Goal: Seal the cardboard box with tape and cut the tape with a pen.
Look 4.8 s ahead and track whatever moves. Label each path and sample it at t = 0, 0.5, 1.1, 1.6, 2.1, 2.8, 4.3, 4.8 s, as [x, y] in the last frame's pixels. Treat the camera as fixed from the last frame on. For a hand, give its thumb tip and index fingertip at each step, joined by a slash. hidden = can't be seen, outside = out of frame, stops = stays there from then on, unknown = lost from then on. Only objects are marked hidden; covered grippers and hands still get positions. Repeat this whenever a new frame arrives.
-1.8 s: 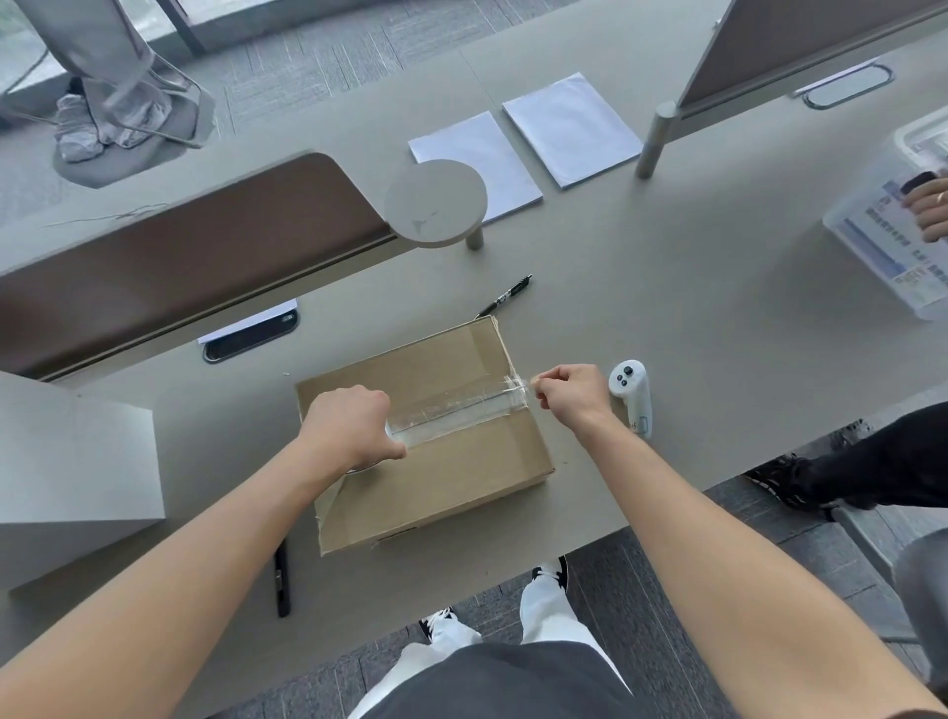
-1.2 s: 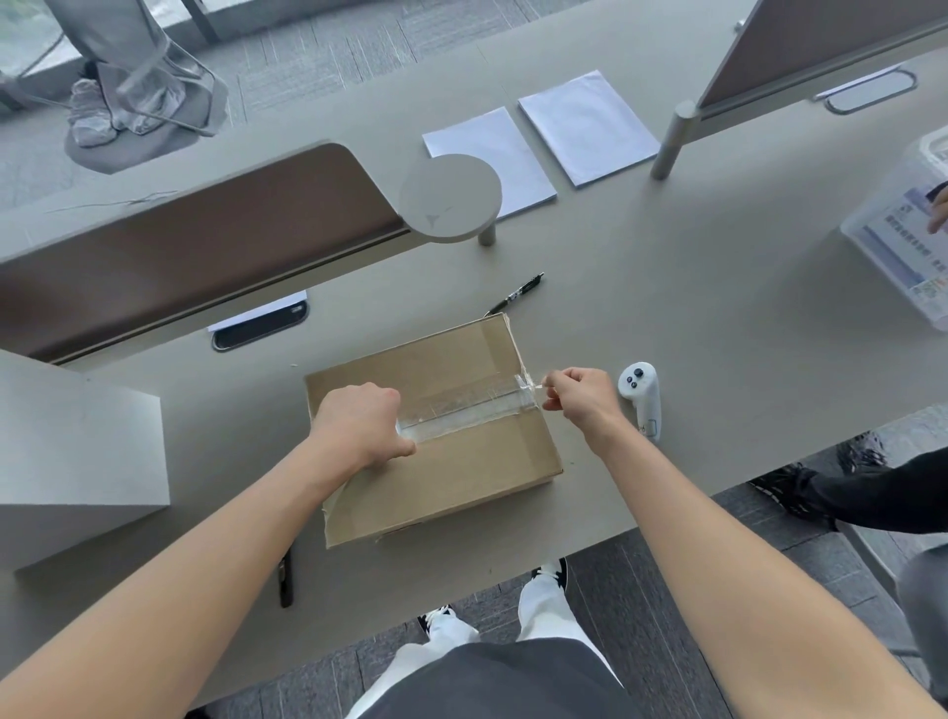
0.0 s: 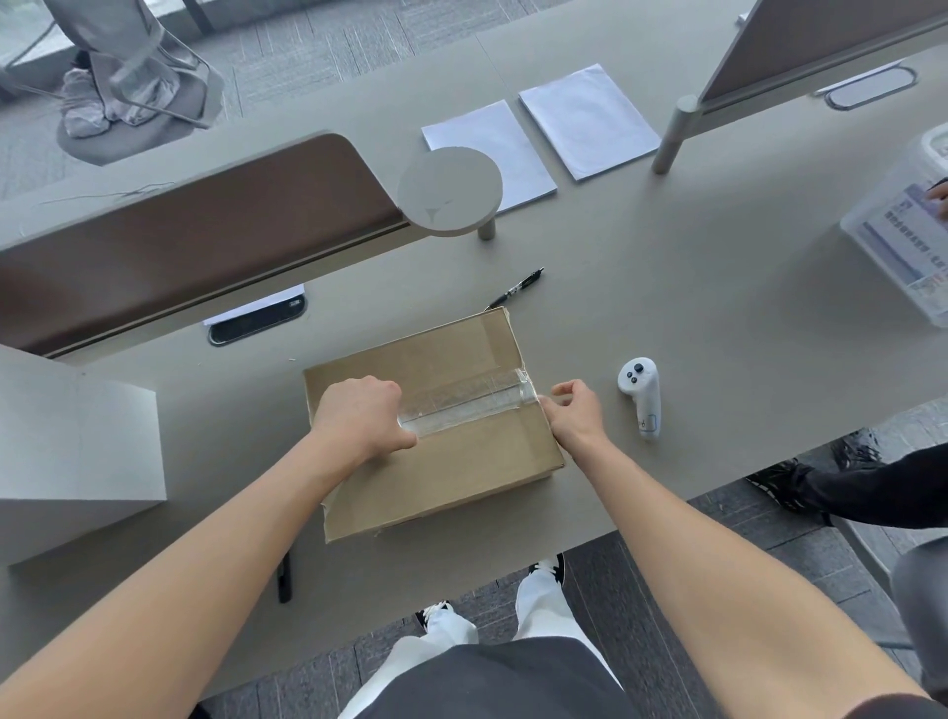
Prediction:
roll of clear tape: hidden hidden [380, 424] [380, 429] [371, 427] [270, 461] [298, 465] [296, 474]
left hand: [409, 429]/[382, 416] [407, 428]/[384, 415] [395, 432]/[380, 394] [384, 436]/[372, 402] [382, 437]/[355, 420] [295, 466]/[248, 452] [311, 471]/[281, 457] [307, 478]/[283, 462]
right hand: [533, 397]/[548, 398] [527, 374]/[522, 404] [523, 372]/[519, 383] [497, 394]/[506, 393] [470, 397]/[478, 400] [471, 396]/[481, 399] [331, 442]/[340, 441] [310, 444]/[326, 445]

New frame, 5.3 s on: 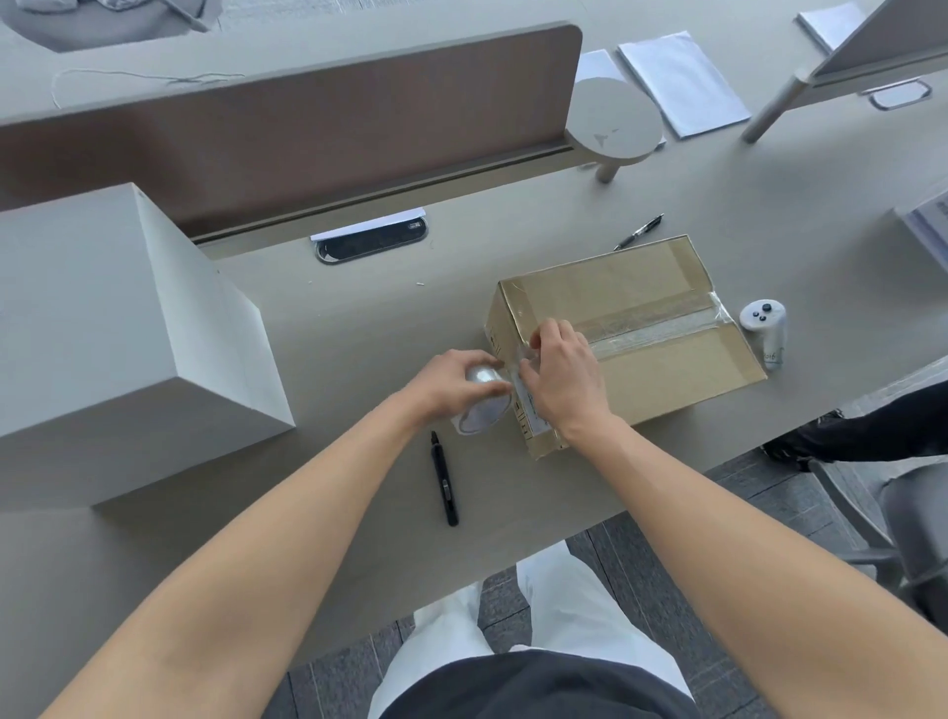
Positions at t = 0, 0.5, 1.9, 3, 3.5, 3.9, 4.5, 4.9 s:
thick black pen: [444, 479] [444, 479] [564, 429] [559, 384] [555, 317] [547, 318] stops
left hand: [513, 384]/[503, 363] [490, 359]/[498, 365] [490, 365]/[499, 371] [489, 360]/[495, 373] [502, 358]/[496, 371] stops
right hand: [523, 357]/[536, 349] [504, 434]/[509, 439] [574, 447]/[578, 446] [583, 402]/[578, 386] [517, 353]/[545, 318] [517, 356]/[542, 311] [520, 354]/[541, 310] [523, 352]/[542, 308]

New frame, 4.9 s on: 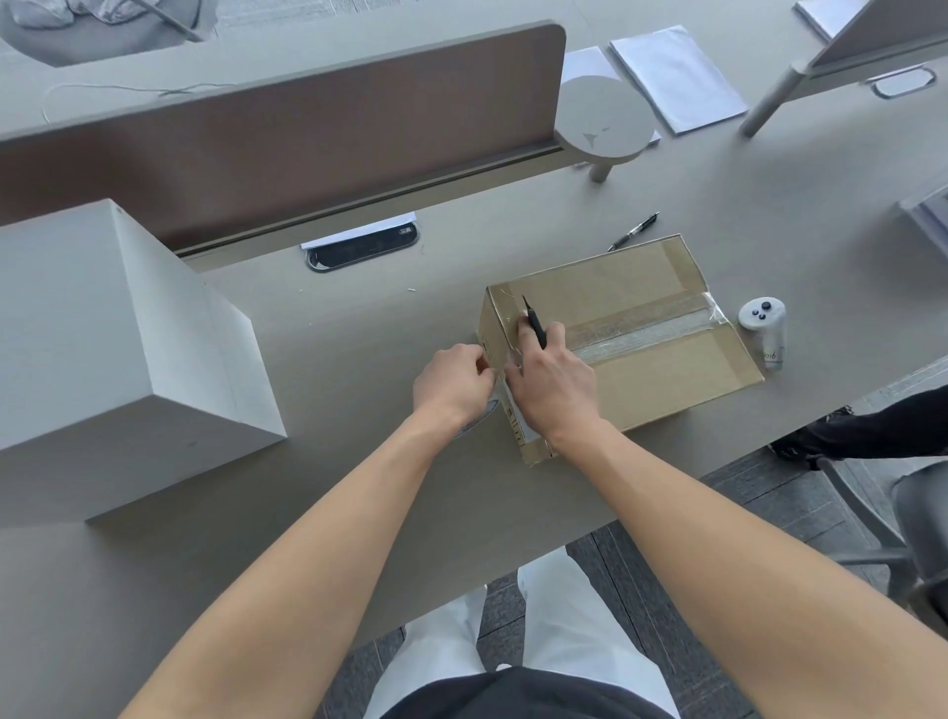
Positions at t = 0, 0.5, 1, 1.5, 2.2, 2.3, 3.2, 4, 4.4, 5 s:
roll of clear tape: [480, 409] [484, 403] [474, 411] [457, 420] [371, 430] [372, 431] [376, 433] [382, 439] [387, 409] [379, 441]
thick black pen: [535, 323] [538, 322] [522, 384] [500, 372] [508, 338] [506, 338] [504, 335] [449, 454] stops
left hand: [489, 368]/[486, 378] [487, 367]/[485, 376] [483, 374]/[486, 383] [449, 394]/[455, 403] [395, 430]/[402, 420] [390, 441]/[398, 411] [396, 462]/[402, 395] [371, 462]/[356, 433] [396, 409]/[391, 397] [538, 346]/[512, 364]
right hand: [512, 359]/[531, 313] [511, 358]/[529, 317] [542, 402]/[528, 370] [536, 392]/[525, 375] [514, 352]/[545, 308] [515, 352]/[545, 309] [525, 364]/[544, 314] [452, 471]/[462, 464] [467, 424]/[466, 419] [682, 327]/[693, 311]

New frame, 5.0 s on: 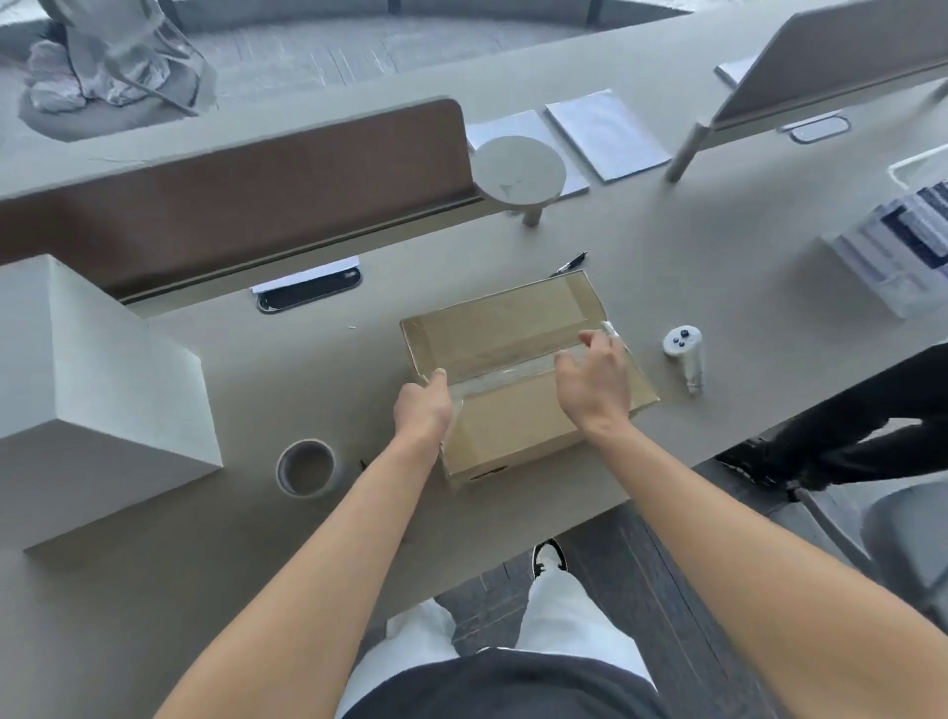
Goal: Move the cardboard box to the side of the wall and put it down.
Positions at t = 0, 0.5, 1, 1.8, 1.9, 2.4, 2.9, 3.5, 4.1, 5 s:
cardboard box with printed logo: [518, 378] [526, 370] [526, 370] [508, 393] [484, 408] outside hidden hidden hidden hidden
left hand: [437, 373]/[423, 391] [430, 389]/[432, 398] [431, 382]/[420, 392] [400, 432]/[424, 439] [364, 462]/[390, 469] outside unknown
right hand: [566, 352]/[581, 338] [606, 319]/[601, 347] [607, 323]/[596, 326] [563, 323]/[557, 343] [530, 329]/[530, 349] outside unknown

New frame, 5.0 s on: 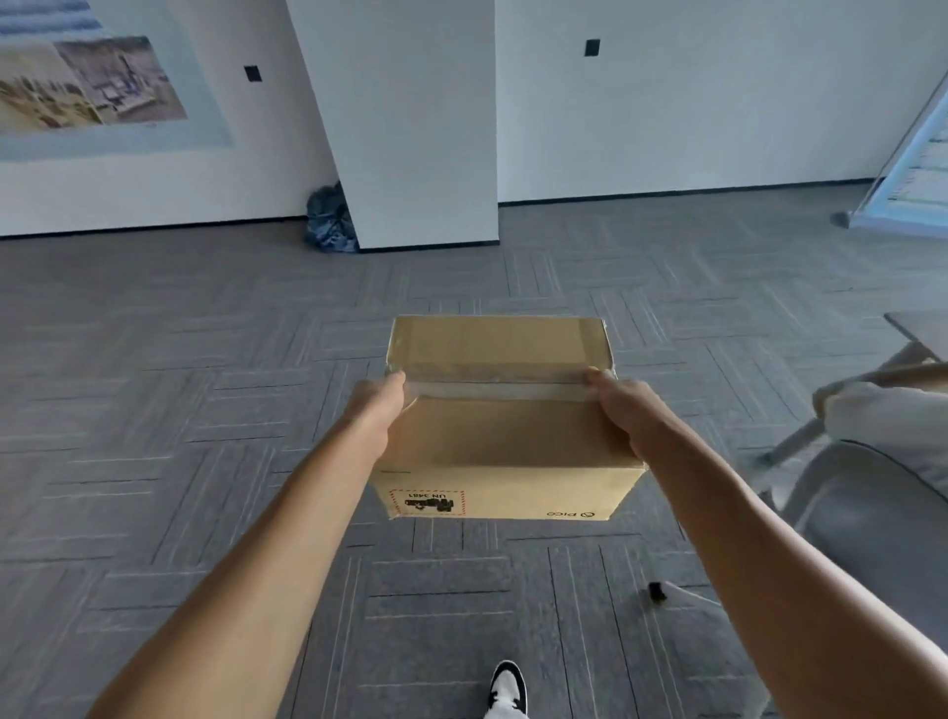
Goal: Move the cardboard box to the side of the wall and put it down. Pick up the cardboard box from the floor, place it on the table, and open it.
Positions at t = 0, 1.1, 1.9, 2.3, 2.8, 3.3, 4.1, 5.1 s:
cardboard box with printed logo: [504, 415] [400, 158] [417, 125] [414, 109] [432, 160] [447, 228] [449, 234] [453, 120]
left hand: [397, 369]/[387, 386] [359, 156]/[362, 172] [387, 131]/[390, 142] [392, 121]/[393, 129] [410, 167]/[413, 173] [428, 231]/[429, 234] [430, 236]/[430, 242] [524, 82]/[525, 90]
right hand: [582, 369]/[586, 400] [443, 151]/[448, 176] [445, 124]/[450, 143] [443, 112]/[443, 126] [455, 163]/[454, 173] [467, 230]/[467, 236] [466, 233]/[470, 241] [538, 93]/[531, 99]

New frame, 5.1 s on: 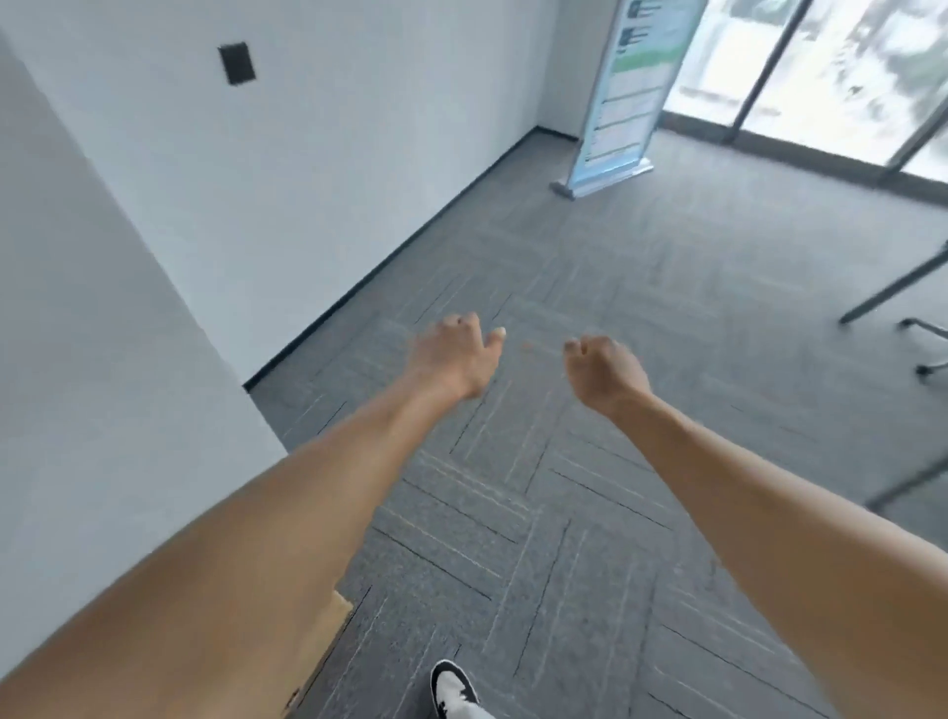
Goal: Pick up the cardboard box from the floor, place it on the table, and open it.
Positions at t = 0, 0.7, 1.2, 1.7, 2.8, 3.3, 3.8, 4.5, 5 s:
left hand: [497, 324]/[469, 329] outside unknown
right hand: [576, 342]/[581, 376] outside unknown

